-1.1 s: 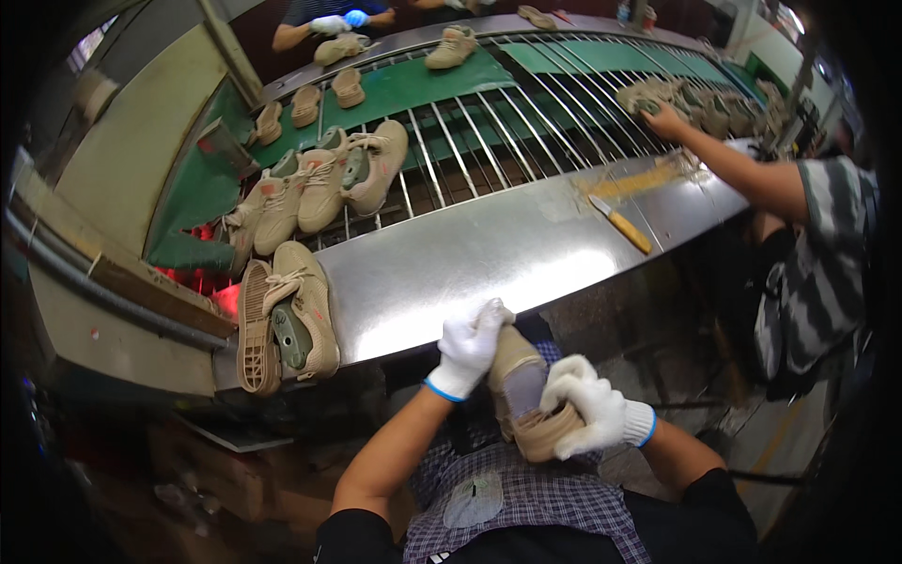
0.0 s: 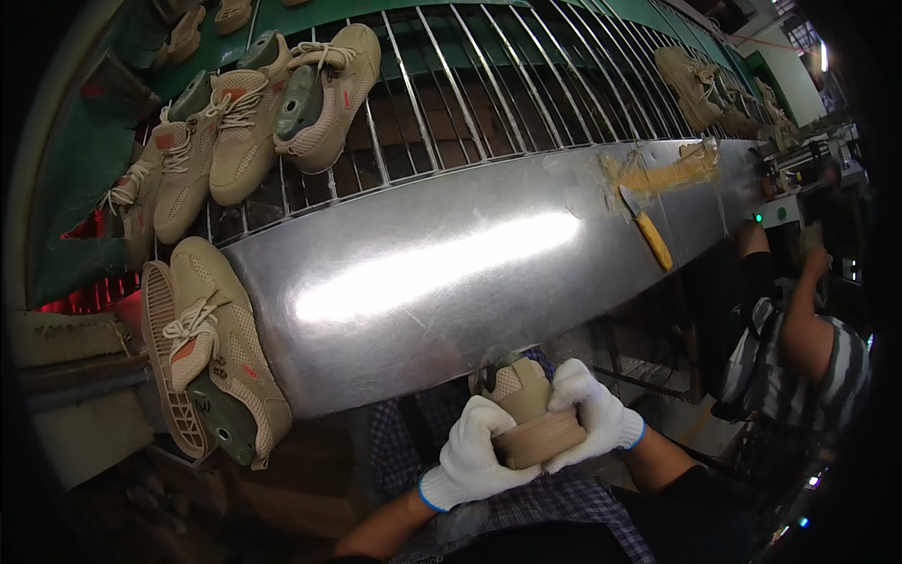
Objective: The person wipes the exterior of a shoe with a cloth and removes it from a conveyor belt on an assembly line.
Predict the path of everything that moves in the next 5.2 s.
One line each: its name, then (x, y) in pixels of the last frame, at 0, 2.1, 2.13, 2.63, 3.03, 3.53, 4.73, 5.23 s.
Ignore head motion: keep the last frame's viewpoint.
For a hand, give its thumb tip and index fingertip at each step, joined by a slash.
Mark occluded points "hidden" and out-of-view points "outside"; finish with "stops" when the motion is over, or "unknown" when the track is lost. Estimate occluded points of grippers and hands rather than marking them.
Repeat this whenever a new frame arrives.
beige sneaker with sole: (528, 413) (466, 318) (466, 318) (435, 319) (417, 296) (435, 281) (351, 330) (402, 299)
yellow-handled knife: (648, 231) (644, 222) (646, 221) (572, 331) (533, 313) (547, 244) (656, 240) (656, 240)
left hand: (541, 461)/(507, 419) (460, 316)/(456, 255) (445, 295)/(435, 221) (487, 327)/(469, 216) (479, 307)/(456, 205) (475, 308)/(474, 191) (319, 354)/(241, 292) (353, 270)/(303, 257)
right hand: (546, 471)/(549, 401) (631, 226)/(637, 208) (638, 227)/(645, 211) (550, 328)/(563, 303) (491, 301)/(497, 277) (498, 240)/(485, 216) (355, 339)/(326, 231) (365, 261)/(404, 218)

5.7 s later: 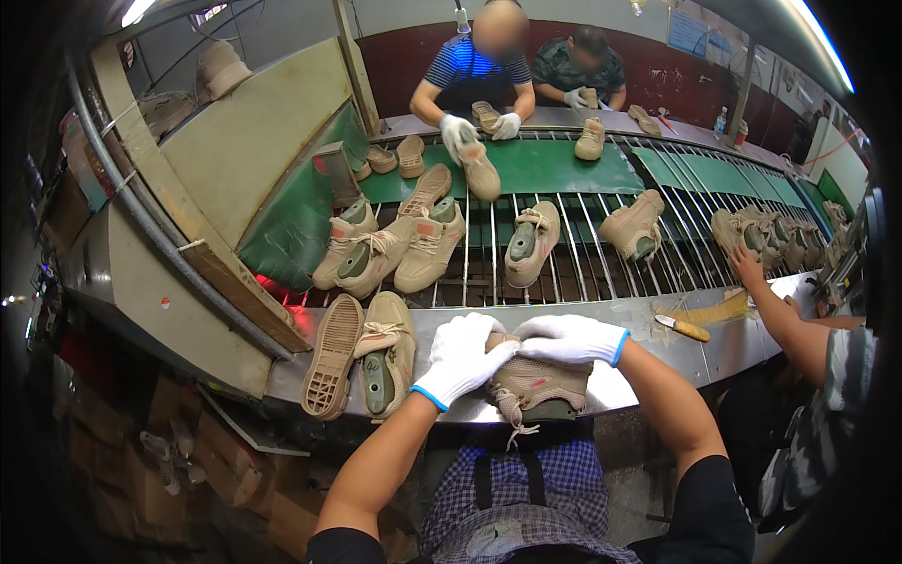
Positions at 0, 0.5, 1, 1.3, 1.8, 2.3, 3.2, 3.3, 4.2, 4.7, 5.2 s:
beige sneaker with sole: (536, 382) (532, 388) (613, 305) (641, 253) (633, 246) stops
beige sneaker upper on green last: (386, 355) (386, 355) (383, 354) (389, 356) (523, 379) (567, 454) (552, 495) (551, 497) (587, 504) (592, 509) (580, 500)
tan rubber sole: (333, 357) (333, 357) (333, 357) (333, 357) (333, 357) (363, 378) (541, 442) (540, 444) (587, 460) (599, 463) (565, 469)
left hand: (516, 344)/(495, 337) (493, 325)/(488, 338) (398, 411)/(362, 385) (405, 414)/(350, 384) (487, 460)/(472, 402) (374, 324)/(372, 327) (552, 486)/(559, 414) (549, 486)/(558, 415) (581, 488)/(610, 424) (580, 483)/(619, 434) (558, 503)/(576, 436)
right hand: (524, 349)/(520, 335) (545, 372)/(530, 353) (647, 311)/(622, 311) (669, 249)/(649, 250) (547, 365)/(515, 370) (602, 443)/(572, 441) (581, 475)/(552, 479) (580, 475)/(549, 482) (617, 482)/(585, 476) (628, 466)/(601, 454) (607, 476)/(581, 464)

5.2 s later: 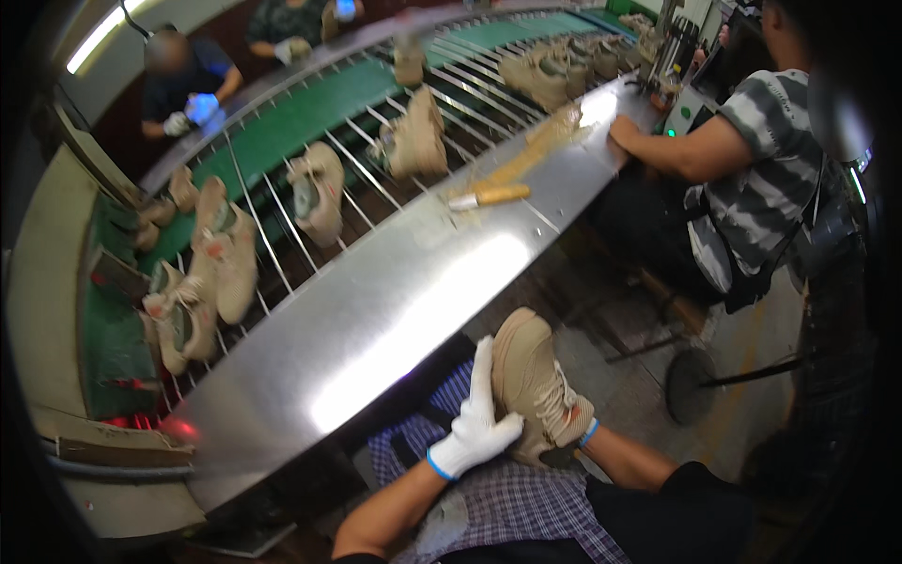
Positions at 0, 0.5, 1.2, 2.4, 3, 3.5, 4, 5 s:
beige sneaker upper on green last: (537, 388) (410, 453) (410, 445) (405, 448) (405, 470) (387, 464) (361, 478) (377, 465)
tan rubber sole: (498, 374) (396, 407) (439, 417) (439, 430) (431, 449) (423, 466) (345, 452) (432, 461)
left hand: (516, 414)/(476, 343) (376, 426)/(356, 374) (375, 413)/(357, 370) (357, 401)/(340, 359) (366, 375)/(364, 377) (310, 377)/(312, 367) (279, 464)/(324, 424) (358, 450)/(350, 428)
right hand: (542, 352)/(508, 359) (472, 443)/(438, 405) (361, 375)/(368, 360) (398, 402)/(388, 363) (420, 432)/(379, 386) (348, 441)/(334, 362) (418, 463)/(343, 397) (474, 451)/(461, 451)

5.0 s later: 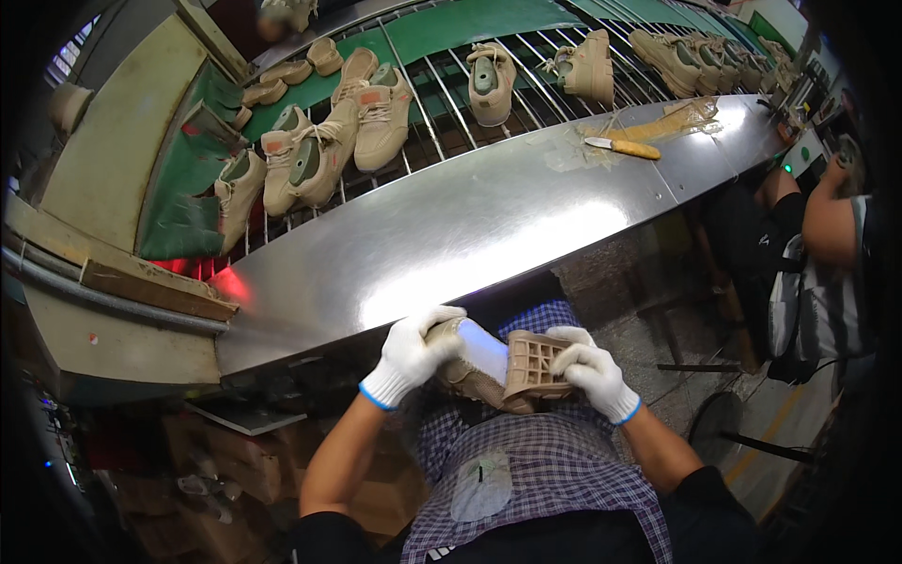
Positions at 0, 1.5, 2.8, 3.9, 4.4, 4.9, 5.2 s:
yellow-handled knife: (624, 147) (624, 147) (624, 147) (398, 285) (416, 242) (453, 216) (450, 242)
beige sneaker upper on green last: (472, 360) (514, 324) (374, 240) (404, 260) (403, 245) (400, 253) (395, 254)
tan rubber sole: (536, 367) (527, 360) (383, 212) (406, 220) (399, 210) stops
left hand: (465, 336)/(458, 315) (535, 394)/(502, 348) (307, 233)/(304, 242) (400, 319)/(342, 250) (393, 315)/(355, 233) (387, 323)/(351, 244) (383, 328)/(349, 247)
right hand: (566, 374)/(555, 370) (537, 390)/(536, 327) (525, 173)/(505, 156) (401, 302)/(378, 264) (434, 272)/(407, 232) (454, 244)/(418, 220) (459, 244)/(446, 217)

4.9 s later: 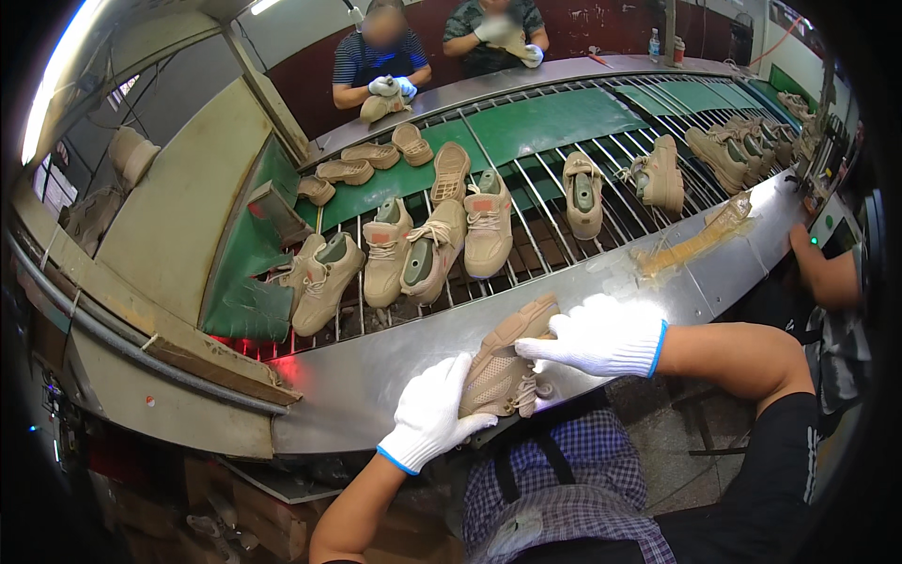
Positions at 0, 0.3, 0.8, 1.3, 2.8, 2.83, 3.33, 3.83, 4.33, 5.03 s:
yellow-handled knife: (554, 336) (549, 355) (601, 314) (557, 347) (528, 363) (531, 362) (551, 365) (588, 346) (618, 330) (618, 330)
beige sneaker upper on green last: (507, 364) (502, 364) (506, 345) (489, 372) (472, 364) (470, 364) (463, 364) (446, 358) (457, 381) (489, 344)
tan rubber sole: (510, 329) (504, 331) (521, 308) (484, 348) (473, 340) (470, 340) (458, 340) (437, 342) (453, 361) (488, 314)
left hand: (492, 419)/(465, 354) (487, 423)/(462, 355) (546, 338)/(517, 288) (457, 409)/(427, 362) (508, 369)/(481, 316) (507, 370)/(482, 318) (500, 367)/(478, 312) (498, 359)/(488, 304) (502, 439)/(505, 404) (521, 399)/(492, 351)
right hand: (556, 360)/(527, 339) (559, 360)/(547, 335) (592, 332)/(604, 305) (556, 373)/(560, 347) (527, 373)/(528, 379) (526, 372)/(531, 374) (534, 380)/(531, 378) (499, 389)/(519, 378) (565, 340)/(571, 314) (539, 329)/(537, 305)

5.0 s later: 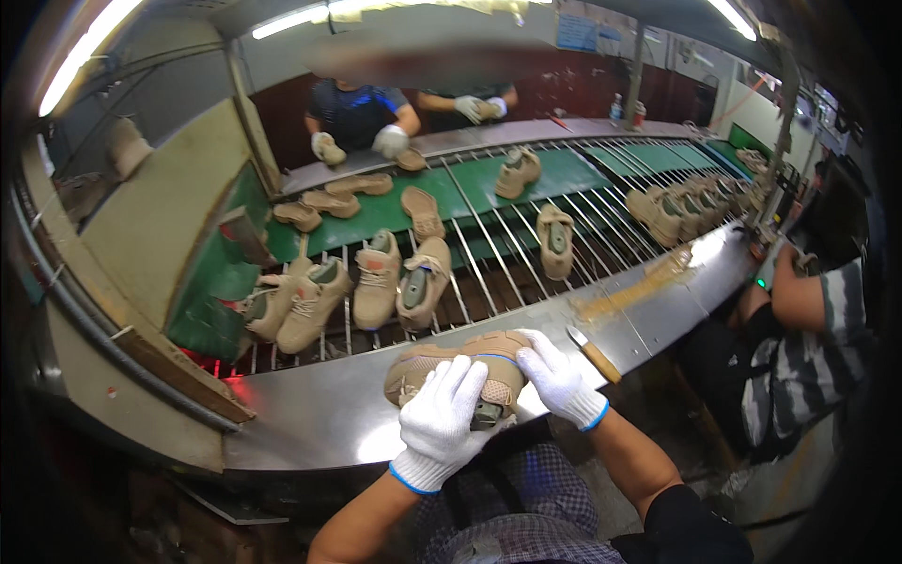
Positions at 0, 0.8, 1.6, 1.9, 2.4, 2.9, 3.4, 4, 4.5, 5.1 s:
beige sneaker upper on green last: (458, 378) (448, 430) (615, 226) (615, 226) (615, 226) (615, 226) (615, 226) (615, 226) hidden hidden
tan rubber sole: (458, 350) (454, 404) (627, 230) (627, 230) (627, 230) (627, 230) (627, 230) (627, 230) hidden hidden
beige sneaker upper on green last: (555, 241) (555, 241) (556, 238) (552, 232) (552, 232) (552, 232) (563, 238) (583, 359) (526, 460) (512, 504)
tan rubber sole: (423, 213) (423, 213) (423, 213) (422, 213) (442, 211) (408, 337) (361, 364) (412, 377) (433, 408) (471, 458)
tan rubber sole: (331, 203) (331, 203) (331, 203) (331, 203) (360, 190) (308, 331) (302, 408) stops
left hand: (503, 415)/(480, 366) (473, 473)/(479, 448) (320, 288)/(303, 253) (355, 238)/(345, 213) (370, 228)/(362, 217) (328, 415)/(310, 390) (377, 435)/(342, 405) (440, 419)/(426, 391) (410, 350)/(421, 339) (493, 499)/(479, 434)
right hand: (517, 352)/(513, 333) (482, 433)/(473, 411) (551, 246)/(568, 213) (437, 240)/(438, 226) (465, 212)/(464, 218) (449, 396)/(441, 374) (548, 248)/(571, 235) (617, 369)/(564, 368) (555, 431)/(504, 446) (529, 477)/(495, 490)

